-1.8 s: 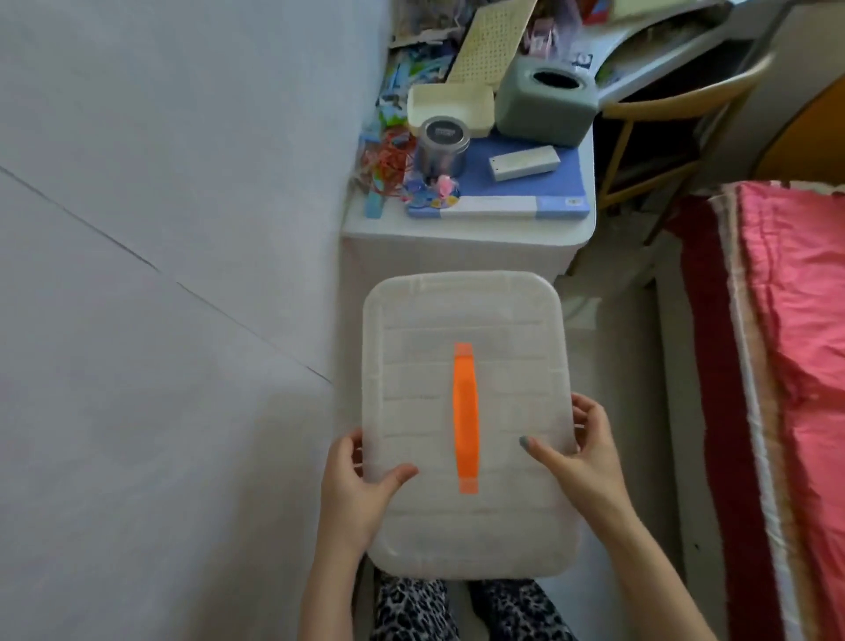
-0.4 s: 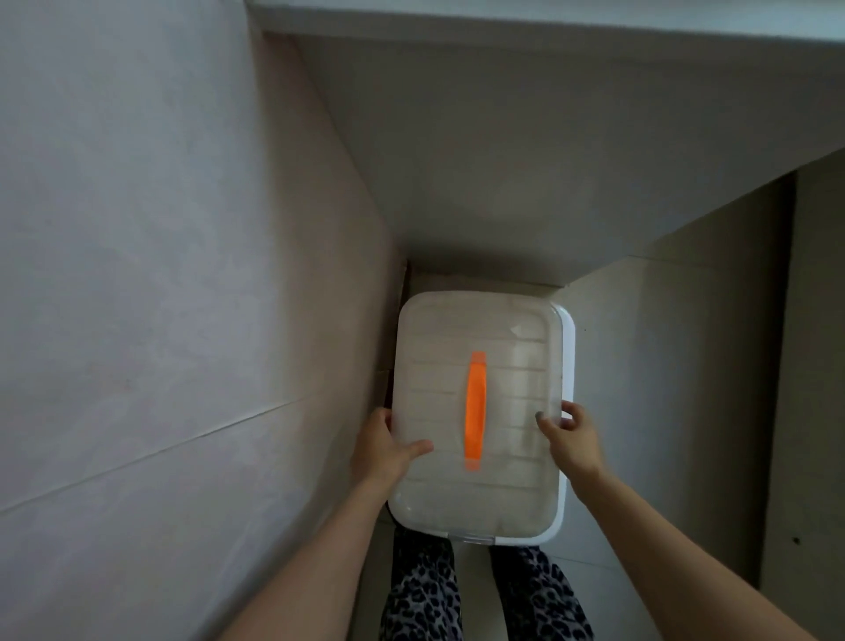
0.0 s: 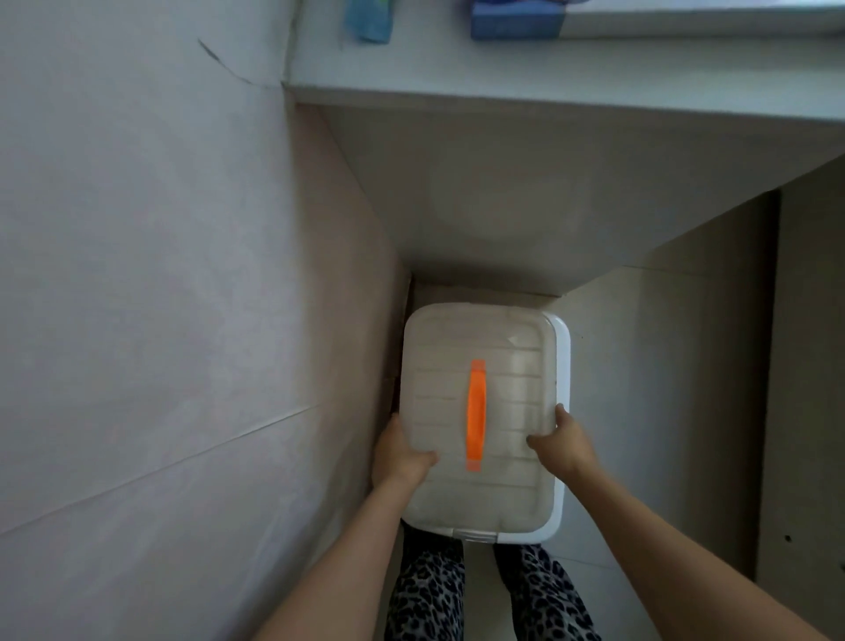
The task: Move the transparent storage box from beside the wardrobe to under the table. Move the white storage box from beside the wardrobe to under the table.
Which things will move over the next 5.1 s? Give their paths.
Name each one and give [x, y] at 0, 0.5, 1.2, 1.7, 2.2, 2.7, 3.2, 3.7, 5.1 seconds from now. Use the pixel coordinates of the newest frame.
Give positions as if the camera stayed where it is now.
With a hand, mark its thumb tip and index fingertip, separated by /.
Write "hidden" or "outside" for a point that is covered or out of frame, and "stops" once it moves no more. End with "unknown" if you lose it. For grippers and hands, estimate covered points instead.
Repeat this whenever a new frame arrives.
transparent storage box with orange handle: [477, 418] [516, 447] [516, 447] [516, 447] [516, 447] [516, 447] [516, 447] hidden hidden
left hand: [441, 455]/[419, 422] [445, 433]/[406, 361] unknown
right hand: [534, 437]/[560, 402] [562, 430]/[599, 373] unknown

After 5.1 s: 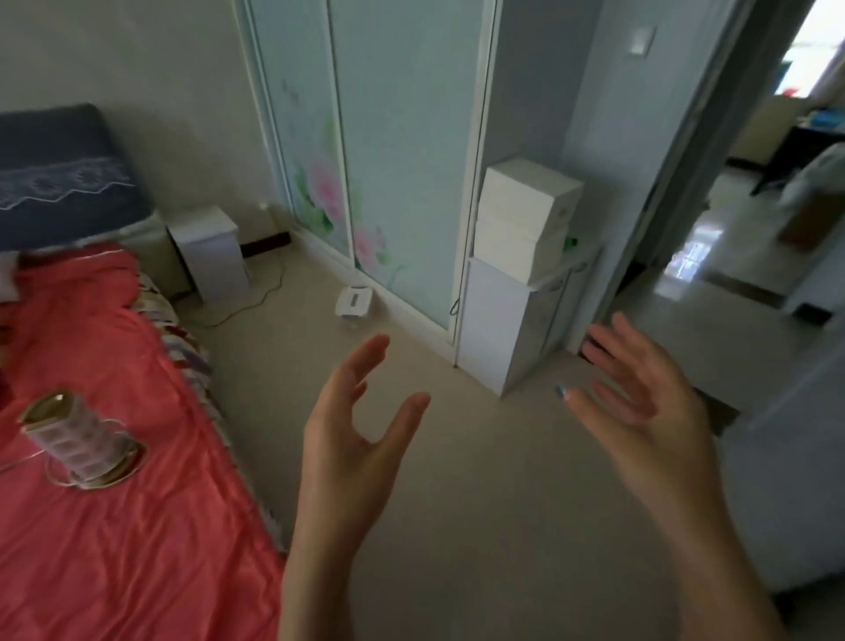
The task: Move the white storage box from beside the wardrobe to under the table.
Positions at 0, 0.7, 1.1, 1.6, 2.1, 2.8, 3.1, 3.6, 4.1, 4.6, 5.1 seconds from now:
left hand: [420, 397]/[384, 337] [315, 275]/[288, 243] [320, 200]/[299, 174] [328, 172]/[311, 156] [295, 140]/[282, 126] [280, 143]/[270, 133] [299, 145]/[292, 139] [322, 183]/[317, 186] [329, 230]/[328, 238] [334, 278]/[330, 288] [341, 302]/[332, 309]
right hand: [561, 394]/[611, 313] [411, 270]/[430, 218] [392, 190]/[405, 155] [379, 165]/[387, 140] [337, 137]/[345, 116] [323, 138]/[330, 124] [336, 138]/[343, 127] [350, 182]/[355, 178] [352, 230]/[358, 228] [360, 274]/[365, 267] [361, 297]/[368, 298]

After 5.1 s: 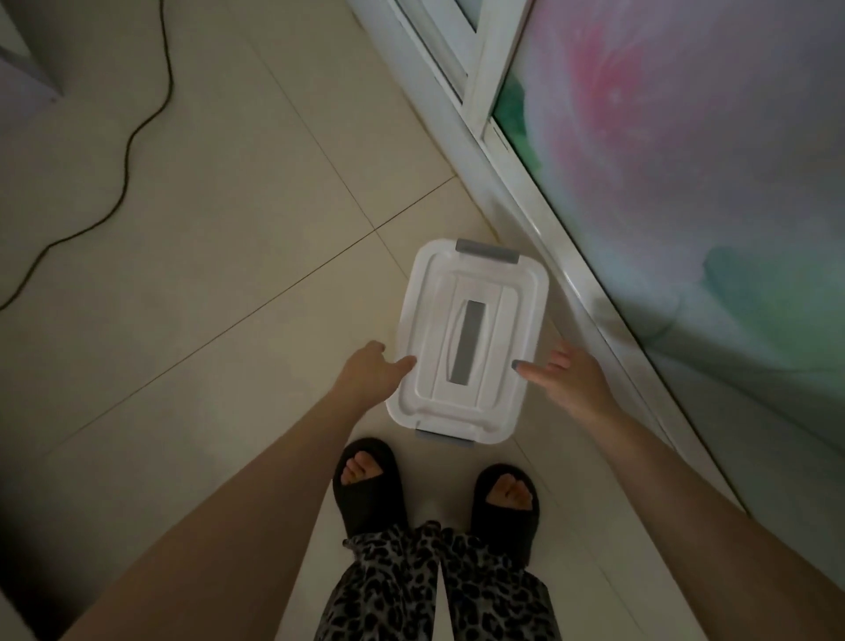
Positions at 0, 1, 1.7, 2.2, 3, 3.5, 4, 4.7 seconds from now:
left hand: [413, 354]/[377, 344] [441, 330]/[382, 320] unknown
right hand: [508, 366]/[532, 347] [487, 345]/[504, 331] unknown

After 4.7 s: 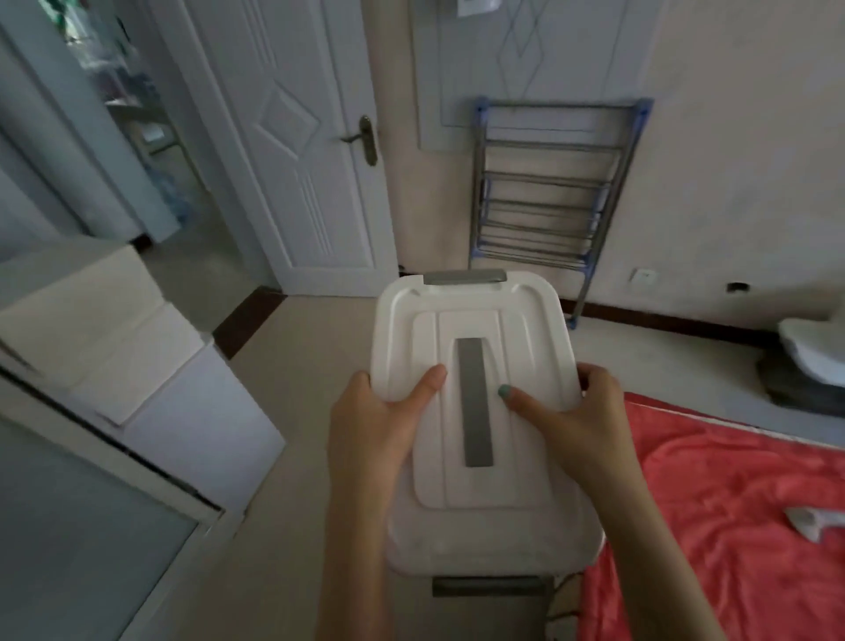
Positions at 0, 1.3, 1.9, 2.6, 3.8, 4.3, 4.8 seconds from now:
white storage box with gray handle: [477, 414] [553, 197] [645, 140] [725, 119] outside outside outside
left hand: [439, 365]/[392, 384] [539, 158]/[517, 181] [641, 106]/[615, 125] [727, 84]/[700, 106] outside outside outside
right hand: [502, 392]/[558, 363] [572, 188]/[618, 187] [664, 131]/[705, 138] [746, 109]/[785, 124] outside outside outside

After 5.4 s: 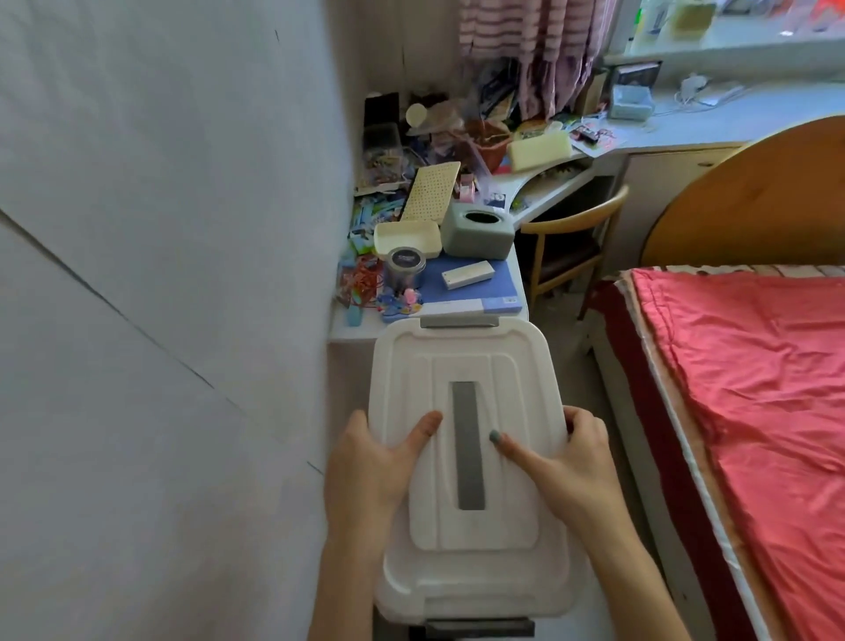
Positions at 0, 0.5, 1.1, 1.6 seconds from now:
white storage box with gray handle: [470, 456] [430, 428] [422, 460] [418, 470]
left hand: [439, 413]/[387, 419] [407, 400]/[376, 418] [404, 438]/[384, 452] [403, 448]/[386, 456]
right hand: [491, 435]/[547, 408] [447, 415]/[484, 395] [439, 456]/[461, 446] [436, 470]/[456, 459]

